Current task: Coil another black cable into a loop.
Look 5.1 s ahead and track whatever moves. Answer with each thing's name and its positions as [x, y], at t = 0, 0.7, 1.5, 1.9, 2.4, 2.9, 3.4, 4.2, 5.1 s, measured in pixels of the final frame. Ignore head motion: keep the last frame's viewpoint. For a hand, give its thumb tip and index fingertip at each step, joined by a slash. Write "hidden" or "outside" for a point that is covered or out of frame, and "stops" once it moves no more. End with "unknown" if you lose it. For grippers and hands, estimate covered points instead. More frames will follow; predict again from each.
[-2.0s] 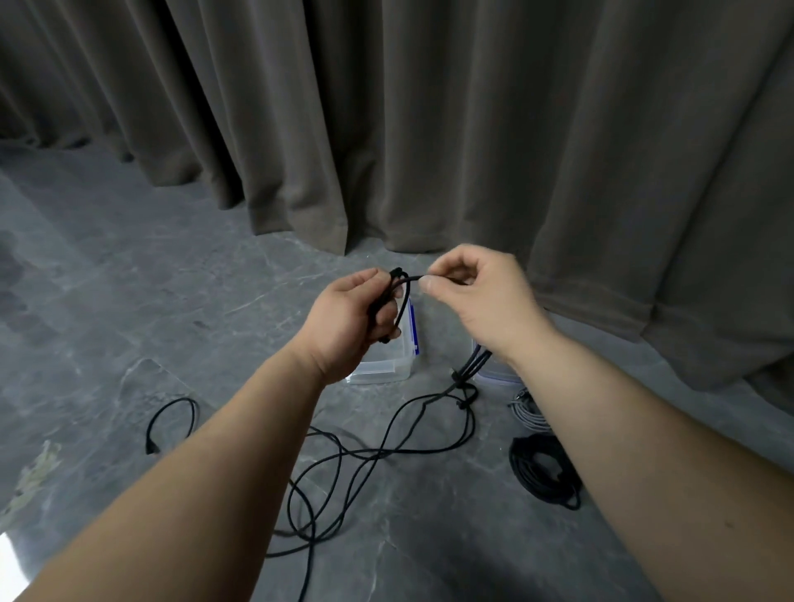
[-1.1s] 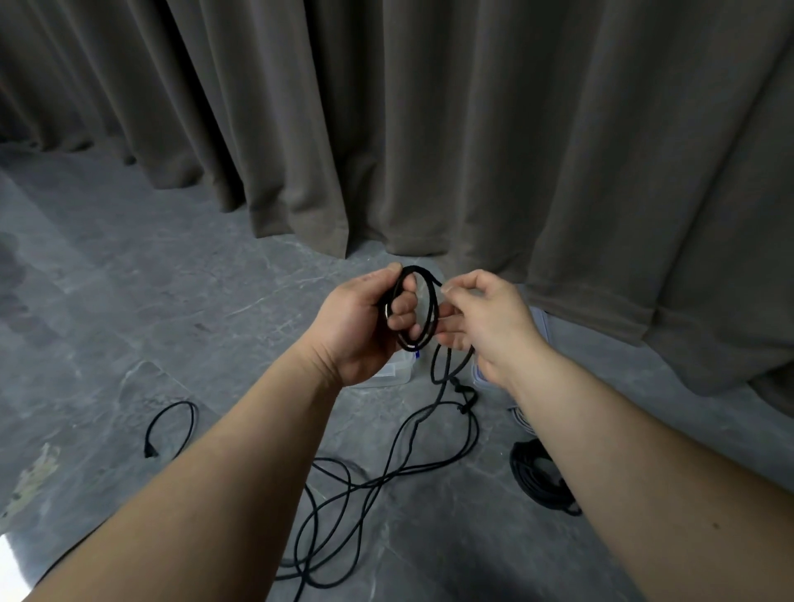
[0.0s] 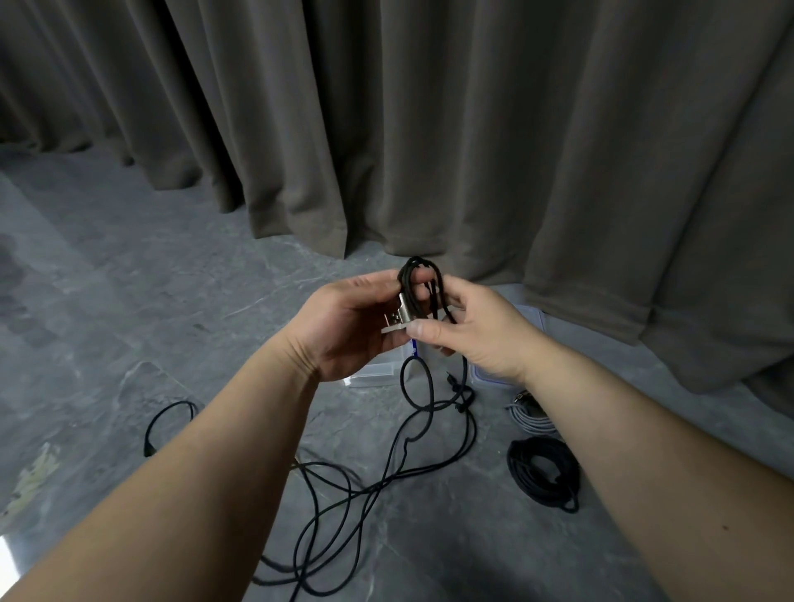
black cable with metal plugs: [422, 293] [419, 289] [414, 293] [419, 294] [407, 299] [425, 291] [361, 261] [357, 265] [385, 278]
left hand: [403, 285]/[436, 278] [407, 275]/[430, 271] [402, 272]/[418, 282] [407, 267]/[420, 285] [390, 263]/[396, 274] [411, 258]/[419, 278] [324, 243]/[355, 231] [327, 250]/[338, 259] [359, 262]/[369, 278]
right hand: [404, 328]/[402, 290] [395, 324]/[399, 290] [437, 279]/[423, 259] [453, 263]/[438, 269] [394, 350]/[405, 237] [395, 326]/[415, 251] [441, 329]/[438, 315] [450, 285]/[459, 293] [440, 275]/[433, 280]

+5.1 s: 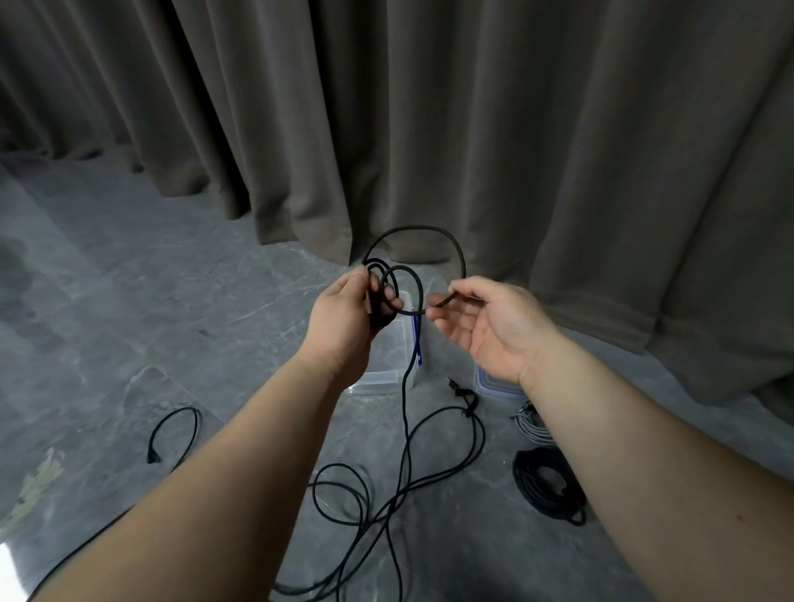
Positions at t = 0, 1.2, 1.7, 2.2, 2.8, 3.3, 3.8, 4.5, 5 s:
black cable with metal plugs: [392, 287] [413, 306] [418, 305] [420, 308] [403, 281] [380, 257] [416, 283] [440, 291] [435, 298]
left hand: [366, 271]/[375, 287] [402, 276]/[415, 298] [395, 277]/[406, 303] [404, 275]/[420, 304] [370, 254]/[378, 274] [346, 229]/[356, 249] [394, 252]/[403, 279] [426, 251]/[451, 291] [420, 249]/[421, 294]
right hand: [446, 284]/[440, 289] [425, 292]/[429, 279] [438, 284]/[438, 266] [432, 272]/[438, 279] [412, 336]/[409, 320] [451, 369]/[451, 376] [439, 272]/[428, 263] [449, 260]/[439, 288] [437, 282]/[425, 247]

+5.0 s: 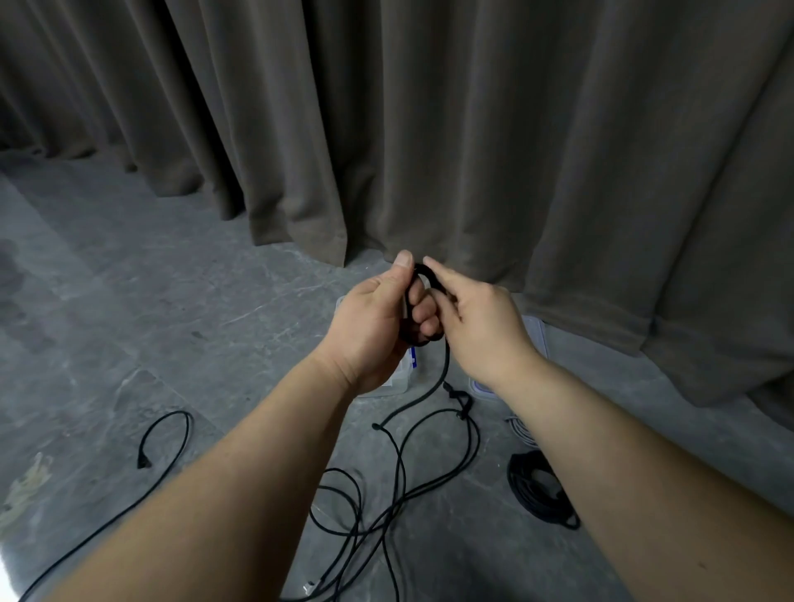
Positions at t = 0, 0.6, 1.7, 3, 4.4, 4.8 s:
black cable with metal plugs: [427, 303] [428, 305] [373, 304] [416, 288] [458, 279] [438, 273]
left hand: [410, 253]/[411, 299] [416, 264]/[414, 301] [364, 278]/[373, 307] [391, 240]/[422, 282] [438, 291]/[458, 280] [434, 267]/[451, 283]
right hand: [429, 286]/[417, 251] [436, 282]/[419, 257] [389, 294]/[384, 297] [433, 270]/[411, 285] [486, 271]/[481, 240] [466, 269]/[466, 233]

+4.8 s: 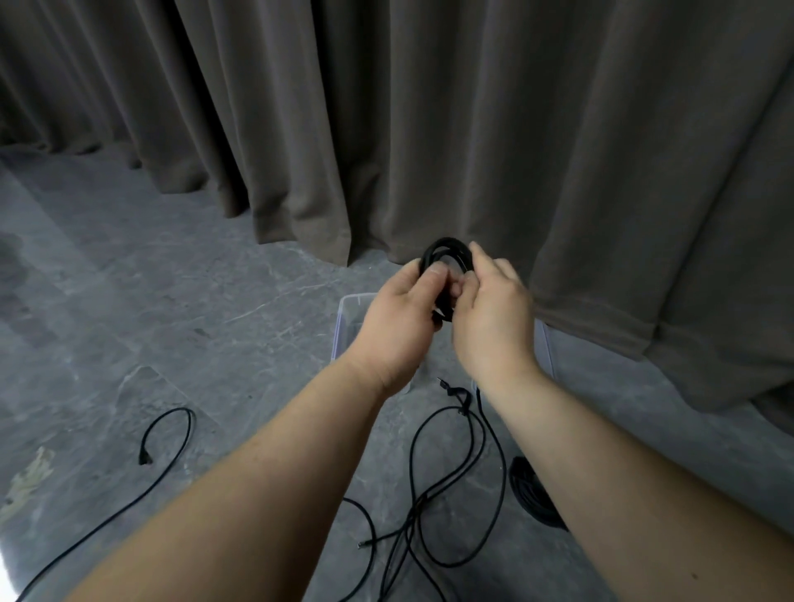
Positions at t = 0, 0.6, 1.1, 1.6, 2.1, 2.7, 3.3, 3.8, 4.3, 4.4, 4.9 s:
black cable with metal plugs: [445, 274] [429, 287] [422, 290] [345, 266] [404, 315] [418, 306] [417, 305] [343, 281] [366, 303] [380, 313] [407, 330]
left hand: [442, 268]/[459, 284] [414, 256]/[447, 270] [400, 253]/[407, 275] [330, 243]/[329, 267] [389, 283]/[393, 305] [402, 274]/[397, 303] [393, 270]/[408, 292] [310, 260]/[317, 270] [353, 276]/[363, 303] [370, 283]/[377, 309] [401, 288]/[384, 320]
right hand: [473, 270]/[474, 234] [448, 273]/[441, 222] [435, 282]/[419, 257] [409, 335]/[385, 335] [406, 293]/[425, 289] [436, 280]/[422, 271] [438, 295]/[434, 268] [430, 344]/[422, 323] [382, 318]/[372, 321] [390, 309]/[381, 310] [416, 287]/[426, 287]

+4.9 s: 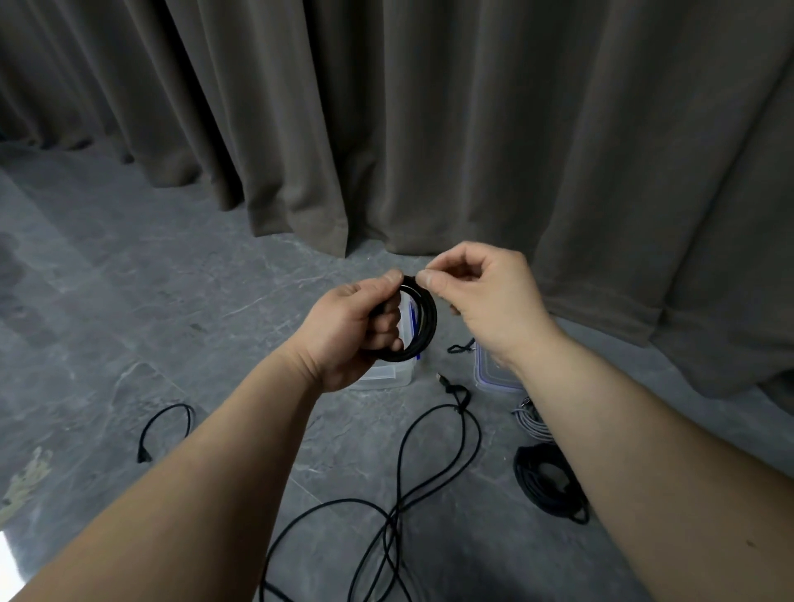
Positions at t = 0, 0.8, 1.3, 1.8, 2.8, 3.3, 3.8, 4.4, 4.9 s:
black cable with metal plugs: [406, 319] [380, 280] [368, 290] [406, 335] [410, 311] [424, 310] [422, 305] [417, 302] [408, 298]
left hand: [398, 275]/[381, 309] [342, 235]/[349, 273] [350, 263]/[354, 285] [395, 273]/[406, 320] [378, 269]/[388, 292] [392, 252]/[405, 298] [420, 274]/[418, 287] [408, 265]/[397, 286] [394, 265]/[392, 297]
right hand: [415, 274]/[425, 273] [422, 294]/[419, 262] [403, 330]/[361, 331] [401, 312]/[391, 305] [452, 257]/[438, 262] [442, 263]/[434, 270] [432, 290]/[433, 263] [423, 307]/[418, 245] [418, 273]/[413, 274]

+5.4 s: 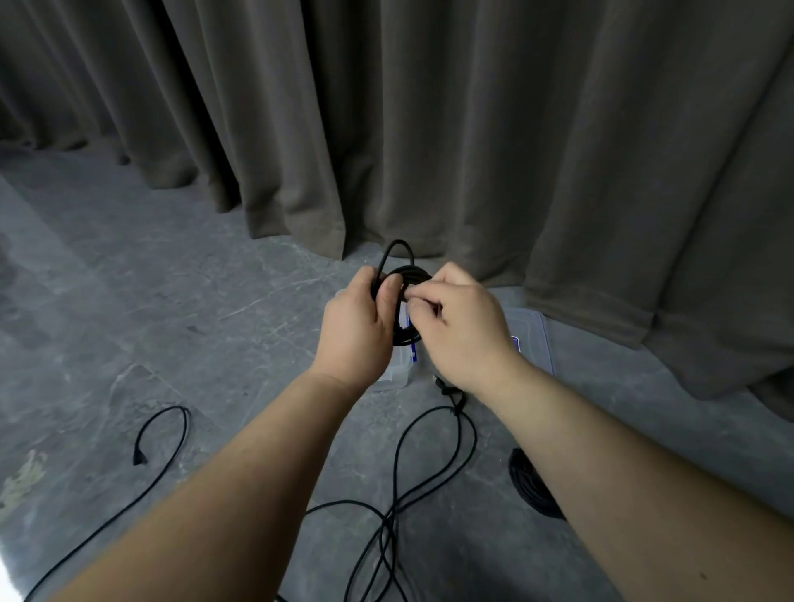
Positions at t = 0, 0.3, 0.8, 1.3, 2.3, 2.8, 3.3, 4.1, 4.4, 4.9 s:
black cable with metal plugs: [404, 302] [397, 302] [370, 301] [382, 284] [407, 302] [431, 295] [414, 300] [428, 298] [419, 289] [419, 297]
left hand: [391, 274]/[390, 300] [389, 274]/[383, 298] [358, 270]/[354, 281] [358, 248]/[376, 264] [418, 272]/[418, 268] [415, 268]/[418, 279] [392, 271]/[401, 265] [406, 266]/[412, 258] [395, 262]/[398, 252] [393, 269]/[399, 260]
right hand: [408, 294]/[399, 304] [390, 301]/[389, 302] [417, 290]/[418, 317] [450, 281]/[435, 281] [437, 263]/[446, 266] [437, 276]/[435, 258] [434, 293]/[445, 270] [454, 297]/[463, 298] [467, 278]/[455, 281] [436, 285]/[433, 266]

